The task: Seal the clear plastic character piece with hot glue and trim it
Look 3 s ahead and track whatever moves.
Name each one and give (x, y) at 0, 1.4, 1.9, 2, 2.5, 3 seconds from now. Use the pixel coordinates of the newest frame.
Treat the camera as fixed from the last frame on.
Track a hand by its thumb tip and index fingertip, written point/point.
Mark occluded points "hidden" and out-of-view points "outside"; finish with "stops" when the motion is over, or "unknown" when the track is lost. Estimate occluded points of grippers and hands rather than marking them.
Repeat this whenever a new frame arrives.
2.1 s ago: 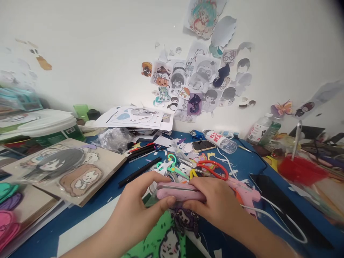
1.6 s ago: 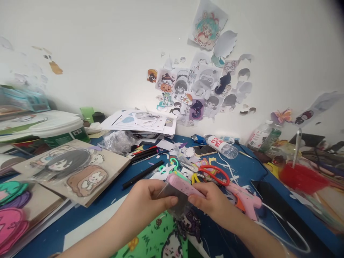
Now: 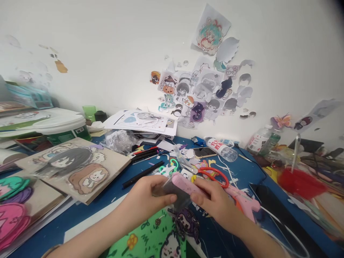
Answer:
pink mini heat sealer: (189, 186) (187, 199) (184, 194) (184, 195) (178, 196) (172, 200)
clear plastic character piece: (175, 193) (180, 181) (177, 177) (177, 178) (174, 179) (168, 181)
left hand: (177, 197)/(177, 193) (184, 203)/(175, 206) (180, 194)/(183, 190) (180, 195)/(184, 189) (182, 198)/(184, 190) (181, 199)/(185, 196)
right hand: (189, 193)/(203, 201) (202, 190)/(192, 174) (187, 201)/(196, 162) (188, 206)/(189, 170) (183, 202)/(197, 205) (177, 205)/(193, 210)

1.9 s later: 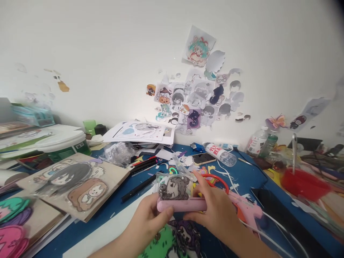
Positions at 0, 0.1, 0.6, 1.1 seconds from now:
pink mini heat sealer: (182, 205) (182, 206) (177, 208) (172, 212)
clear plastic character piece: (174, 188) (175, 189) (172, 189) (167, 192)
right hand: (185, 212)/(192, 171) (186, 218)/(188, 180) (181, 213)/(197, 216) (175, 217)/(193, 222)

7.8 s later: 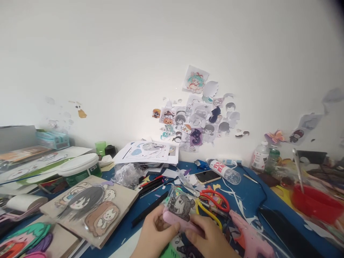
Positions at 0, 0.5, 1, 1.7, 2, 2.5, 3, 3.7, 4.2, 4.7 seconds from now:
pink mini heat sealer: (183, 224) (179, 241) (188, 224) hidden hidden hidden hidden hidden (187, 215) (184, 213)
clear plastic character piece: (181, 204) (176, 217) (165, 192) (183, 210) (185, 213) (184, 212) (186, 214) (186, 218) (183, 241) (177, 234)
left hand: (181, 222)/(179, 215) (167, 210)/(166, 214) (159, 188)/(159, 190) (180, 214)/(173, 218) (181, 216)/(175, 220) (181, 216)/(173, 220) (185, 224)/(174, 224) (189, 228)/(176, 225) (184, 222)/(182, 206) (175, 210)/(175, 207)
right hand: (186, 229)/(186, 230) (188, 242)/(184, 221) (194, 227)/(190, 206) (196, 215)/(195, 221) (197, 217)/(195, 220) (202, 212)/(203, 219) (199, 212)/(197, 215) (196, 215)/(195, 214) (192, 232)/(191, 232) (187, 230)/(187, 229)

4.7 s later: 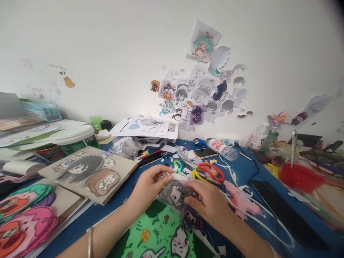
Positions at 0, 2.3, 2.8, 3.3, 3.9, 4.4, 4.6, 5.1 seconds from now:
pink mini heat sealer: (182, 179) hidden (182, 178) (184, 180) (188, 181) (196, 171) (192, 178) (192, 180)
clear plastic character piece: (175, 195) hidden (188, 196) (180, 190) (168, 173) (158, 161) (160, 163) (169, 172)

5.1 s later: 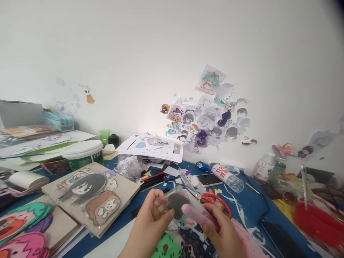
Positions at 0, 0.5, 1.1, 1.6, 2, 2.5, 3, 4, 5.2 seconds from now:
pink mini heat sealer: (199, 215) (204, 212) (192, 220) (189, 226) (189, 232) (188, 234) (188, 237) stops
clear plastic character piece: (176, 204) (177, 210) (181, 212) (184, 214) (186, 215) (185, 216) (186, 219) stops
left hand: (176, 206)/(164, 202) (182, 213)/(170, 213) (182, 224)/(181, 215) (188, 240)/(180, 219) (186, 230)/(186, 221) (180, 230)/(186, 231) (183, 236)/(185, 239) (182, 237)/(183, 240) (185, 238)/(181, 243)
right hand: (201, 222)/(200, 207) (206, 221)/(208, 210) (196, 231)/(200, 214) (189, 239)/(197, 228) (186, 242)/(196, 231) (186, 242)/(196, 234) (186, 249)/(196, 235) (186, 252)/(193, 232) (185, 252)/(193, 231)

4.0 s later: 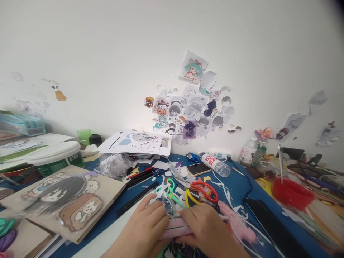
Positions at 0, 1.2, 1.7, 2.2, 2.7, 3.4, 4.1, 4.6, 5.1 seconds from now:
pink mini heat sealer: (175, 229) (175, 230) (175, 234) (175, 236) (174, 237) (173, 236) (173, 239) stops
left hand: (168, 228)/(168, 232) (170, 229)/(167, 234) (176, 235)/(167, 235) (178, 256)/(166, 236) (179, 257)/(165, 236) (180, 251)/(166, 236) (178, 250)/(169, 239) (180, 252)/(170, 242) (177, 249)/(169, 241)
right hand: (174, 242)/(181, 221) (172, 242)/(180, 220) (170, 247)/(182, 228) (170, 252)/(182, 229) (172, 253)/(179, 225) (169, 255)/(181, 229) (170, 257)/(182, 231) outside/(182, 234) outside/(182, 232)

